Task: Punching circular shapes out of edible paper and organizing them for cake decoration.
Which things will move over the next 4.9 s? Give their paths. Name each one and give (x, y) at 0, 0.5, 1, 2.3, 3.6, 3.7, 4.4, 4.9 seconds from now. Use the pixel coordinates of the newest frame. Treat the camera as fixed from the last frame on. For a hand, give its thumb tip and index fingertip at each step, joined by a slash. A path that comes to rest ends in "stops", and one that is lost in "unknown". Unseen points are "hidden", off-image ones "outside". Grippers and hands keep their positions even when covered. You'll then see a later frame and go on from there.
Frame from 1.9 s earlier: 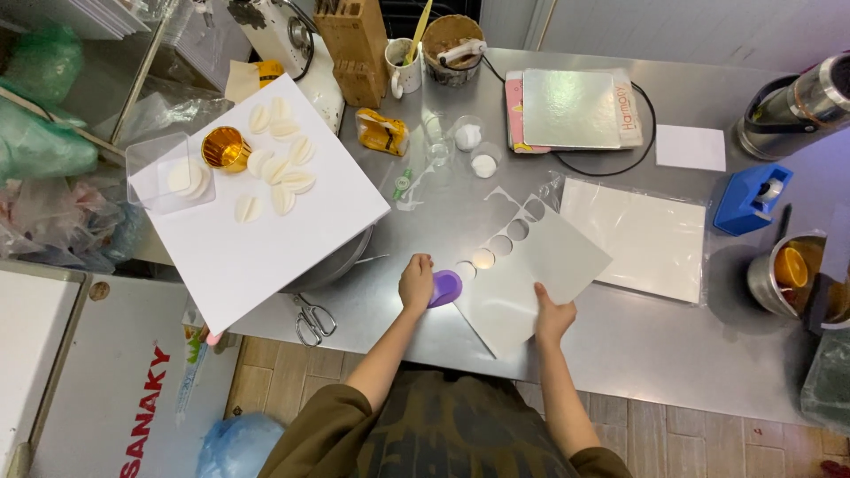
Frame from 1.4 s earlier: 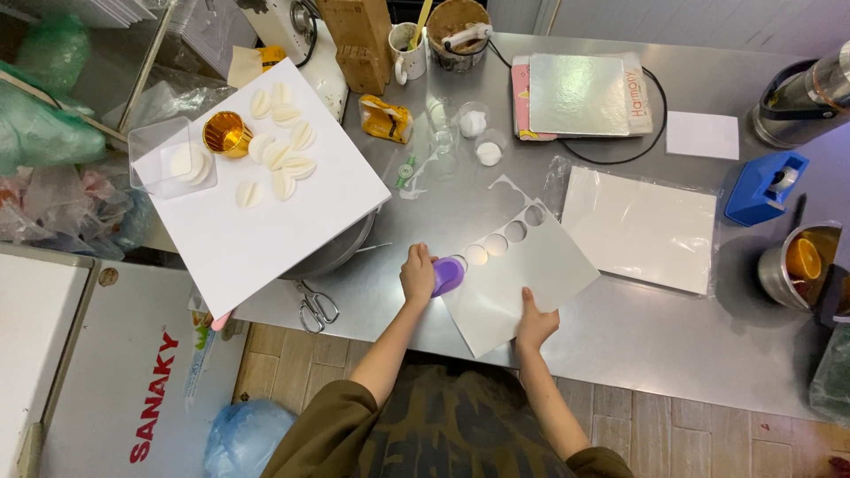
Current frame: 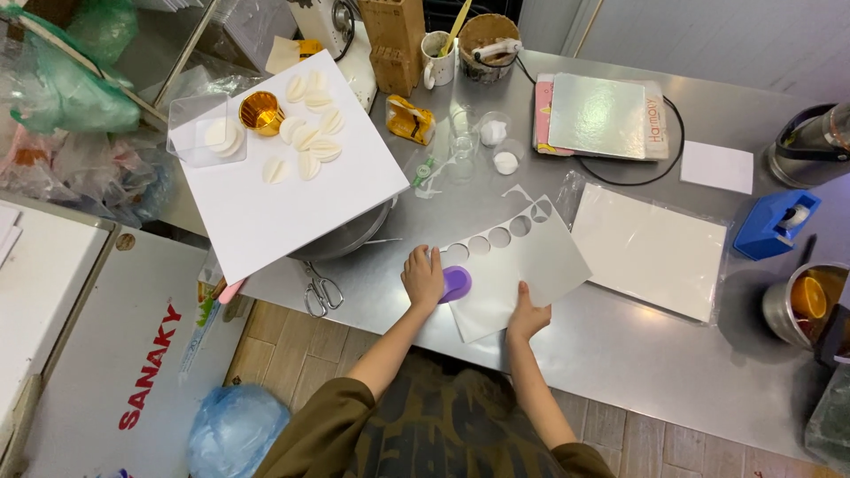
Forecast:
white edible paper sheet with punched holes: (513, 270) (514, 267) (514, 268) (503, 252) (501, 250) (500, 248) (502, 237) (500, 236)
left hand: (436, 250)/(427, 248) (423, 249)/(416, 249) (436, 258)/(417, 248) (445, 255)/(429, 245) (439, 253)/(441, 268) (436, 253)/(438, 261) stops
right hand: (522, 281)/(533, 284) (520, 283)/(528, 285) (520, 279)/(528, 280) (510, 259)/(519, 261) (509, 256)/(517, 257) (509, 255)/(517, 255) (508, 247)/(516, 250) (507, 246)/(515, 248)

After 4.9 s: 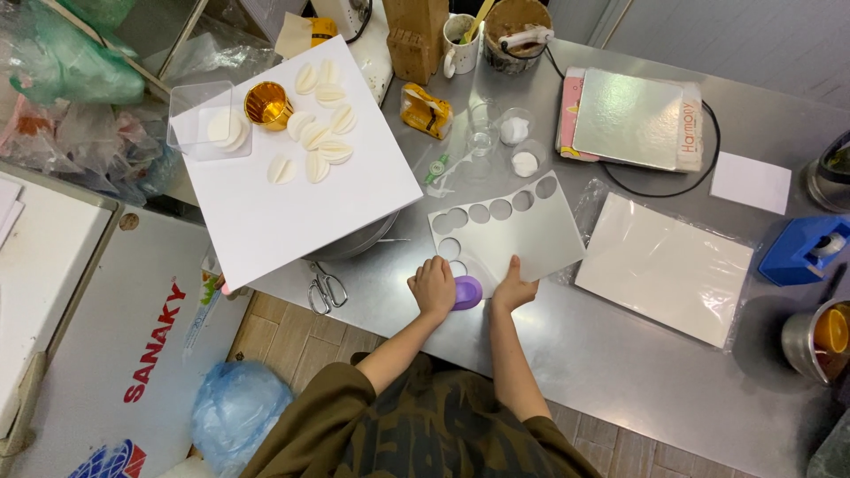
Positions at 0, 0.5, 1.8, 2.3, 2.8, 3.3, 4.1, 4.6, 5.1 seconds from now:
purple circle paper punch: (464, 293) (464, 298) (411, 303) (411, 303) (398, 296) (381, 289) (354, 282) (350, 274) (343, 273)
white edible paper sheet with punched holes: (509, 239) (513, 237) (506, 253) stops
left hand: (447, 262)/(445, 267) (454, 267)/(441, 252) (487, 321)/(503, 312) (482, 317)/(491, 303) (395, 291)/(381, 279) (376, 281)/(362, 272) (343, 274)/(330, 271) (387, 296)/(376, 272) (391, 304)/(395, 274)
right hand: (516, 256)/(524, 258) (519, 256)/(528, 258) (525, 268)/(549, 268) (558, 320)/(588, 310) (568, 356)/(582, 346) (569, 352)/(581, 342) (569, 352)/(577, 343) stops

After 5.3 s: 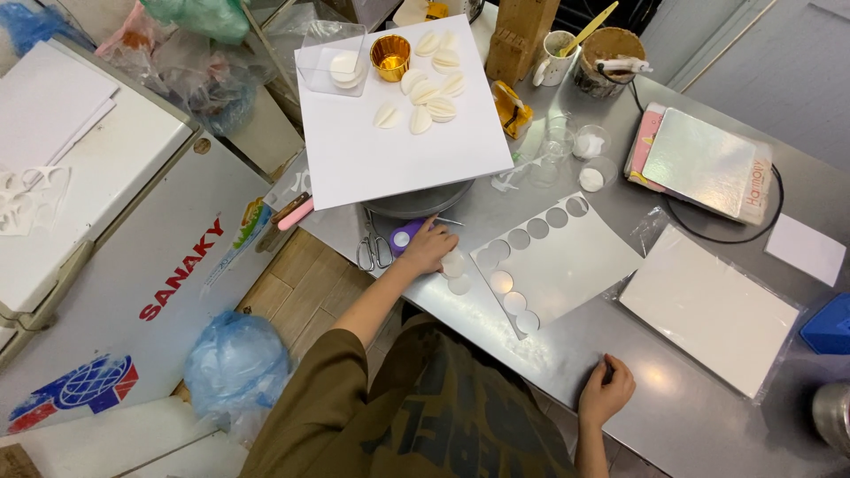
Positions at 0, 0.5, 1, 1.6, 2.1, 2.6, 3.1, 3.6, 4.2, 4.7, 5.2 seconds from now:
small stack of white edible paper circles: hidden hidden (464, 305) (465, 311) (484, 281) (471, 269) (439, 261) (444, 268) (448, 264) (454, 269) (466, 282)
left hand: (441, 271)/(451, 248) (446, 242)/(447, 237) (436, 290)/(442, 282) (451, 265)/(455, 241) (455, 271)/(460, 253) (408, 232)/(409, 226) (422, 258)/(434, 245) (426, 267)/(437, 249) (431, 257)/(442, 239) (440, 258)/(455, 238) (408, 234)/(417, 212)
right hand: (602, 362)/(607, 356) (550, 335)/(554, 327) (463, 307)/(458, 312) (463, 314)/(458, 317) (482, 285)/(490, 282) (472, 278)/(483, 271) (442, 275)/(459, 272) (442, 282)/(459, 278) (458, 280)/(466, 270) (459, 281)/(473, 269) (471, 290)/(482, 282)

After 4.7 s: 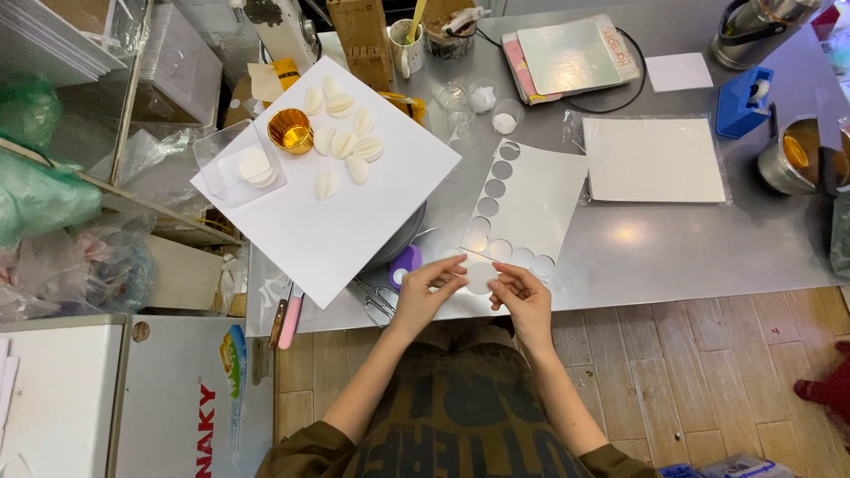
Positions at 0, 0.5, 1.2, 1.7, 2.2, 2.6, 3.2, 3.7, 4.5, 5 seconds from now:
purple circle paper punch: (405, 266) (407, 267) (440, 279) (456, 278) (468, 280) (503, 268) (519, 225) (582, 213) (683, 189) outside
small stack of white edible paper circles: (481, 278) (491, 280) (468, 315) (470, 324) (476, 323) (500, 314) hidden hidden hidden (642, 233)
left hand: (464, 277)/(461, 252) (401, 277)/(396, 253) (418, 276)/(433, 269) (428, 265)/(440, 249) (443, 270)/(450, 250) (468, 261)/(477, 240) (470, 229)/(484, 222) (509, 223)/(521, 215) (591, 238)/(584, 205) (620, 231)/(610, 233)
right hand: (492, 284)/(493, 266) (501, 284)/(502, 271) (476, 310)/(468, 284) (474, 317)/(469, 277) (478, 314)/(472, 278) (503, 306)/(488, 268) (572, 257)/(566, 261) (565, 227)/(567, 221) (621, 217)/(622, 222) (679, 184)/(631, 178)

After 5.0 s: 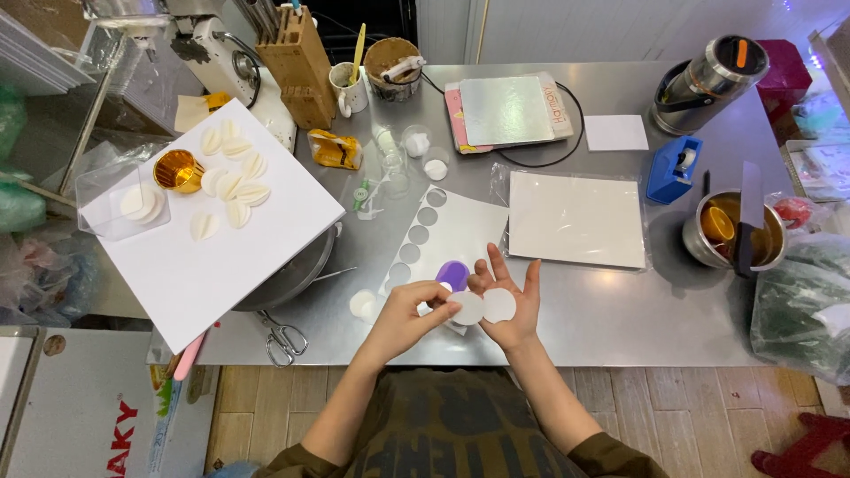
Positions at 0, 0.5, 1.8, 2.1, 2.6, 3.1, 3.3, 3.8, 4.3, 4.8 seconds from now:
small stack of white edible paper circles: (498, 305) (492, 305) (460, 285) (461, 296) (464, 297) (474, 305) (475, 306) (478, 311) (476, 308) (466, 297)
left hand: (456, 305)/(452, 306) (457, 293)/(453, 285) (463, 323)/(439, 284) (469, 333)/(446, 305) (474, 329)/(454, 298) (479, 334)/(459, 307) (484, 341)/(459, 308) (483, 342)/(461, 311) (474, 328)/(463, 310) (457, 292)/(450, 282)
right hand: (538, 259)/(492, 248) (526, 263)/(491, 259) (476, 288)/(468, 291) (471, 292)/(468, 295) (470, 290)/(470, 290) (494, 316)/(462, 301) (489, 322)/(459, 298) (496, 318)/(463, 294) (496, 311)/(472, 298) (486, 290)/(467, 293)

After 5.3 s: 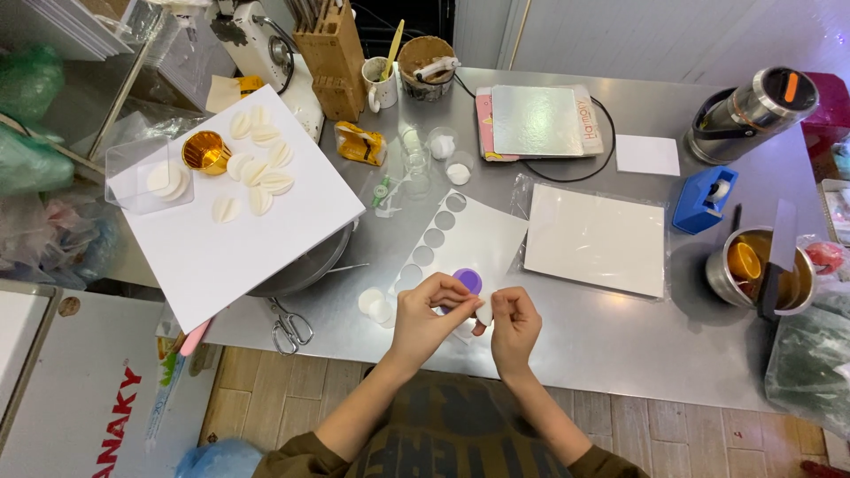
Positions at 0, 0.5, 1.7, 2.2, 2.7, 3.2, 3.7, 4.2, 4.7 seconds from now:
small stack of white edible paper circles: (483, 312) (476, 302) (353, 284) (247, 263) (250, 230) (261, 218) (272, 206) stops
left hand: (475, 301)/(466, 295) (467, 298)/(456, 290) (335, 280)/(322, 279) (214, 262)/(193, 260) (202, 218)/(197, 204) (208, 220)/(201, 190) (208, 222)/(211, 191) (220, 211)/(222, 198) (348, 331)/(356, 303)
right hand: (497, 294)/(491, 305) (481, 302)/(481, 307) (352, 286)/(350, 279) (234, 257)/(233, 255) (227, 213)/(239, 208) (224, 194)/(228, 189) (244, 219)/(255, 219) (362, 260)/(372, 263) (396, 334)/(413, 313)

